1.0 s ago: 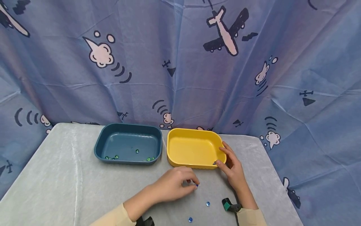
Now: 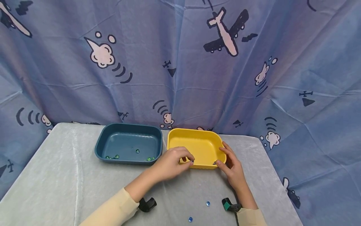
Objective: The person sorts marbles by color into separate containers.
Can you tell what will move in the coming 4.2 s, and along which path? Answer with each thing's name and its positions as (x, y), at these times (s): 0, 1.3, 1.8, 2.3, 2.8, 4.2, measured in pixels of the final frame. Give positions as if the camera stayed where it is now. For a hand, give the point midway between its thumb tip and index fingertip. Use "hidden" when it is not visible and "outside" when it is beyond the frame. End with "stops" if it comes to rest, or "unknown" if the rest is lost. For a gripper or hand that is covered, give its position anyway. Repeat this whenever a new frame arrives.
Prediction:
dark blue marble: (193, 161) (214, 160) stops
left hand: (199, 162) (197, 157) (200, 163) (204, 175) (204, 189) (201, 215)

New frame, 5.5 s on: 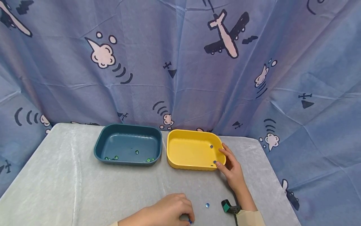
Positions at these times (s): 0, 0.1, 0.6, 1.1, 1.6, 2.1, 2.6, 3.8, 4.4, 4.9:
dark blue marble: (190, 222) (190, 222) (191, 221) (192, 217) (193, 204) (195, 184) (194, 168) (188, 144) (186, 162) (186, 162)
left hand: (198, 222) (198, 222) (198, 221) (199, 218) (201, 205) (202, 185) (201, 169) (194, 145) stops

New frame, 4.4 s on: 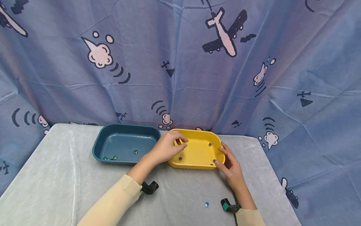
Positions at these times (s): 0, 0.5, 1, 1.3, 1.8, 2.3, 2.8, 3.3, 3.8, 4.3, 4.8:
left hand: (193, 144) (194, 146) (198, 153) (203, 160) (211, 176) (219, 198) (221, 205) (218, 206) (215, 206) stops

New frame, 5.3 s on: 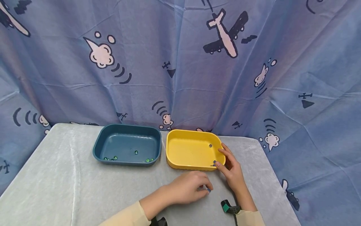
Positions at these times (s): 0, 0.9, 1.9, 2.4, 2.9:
light blue marble: (209, 190) (200, 161) (192, 149) (193, 161) (193, 161)
left hand: (216, 191) (206, 162) (200, 150) (200, 149) unknown

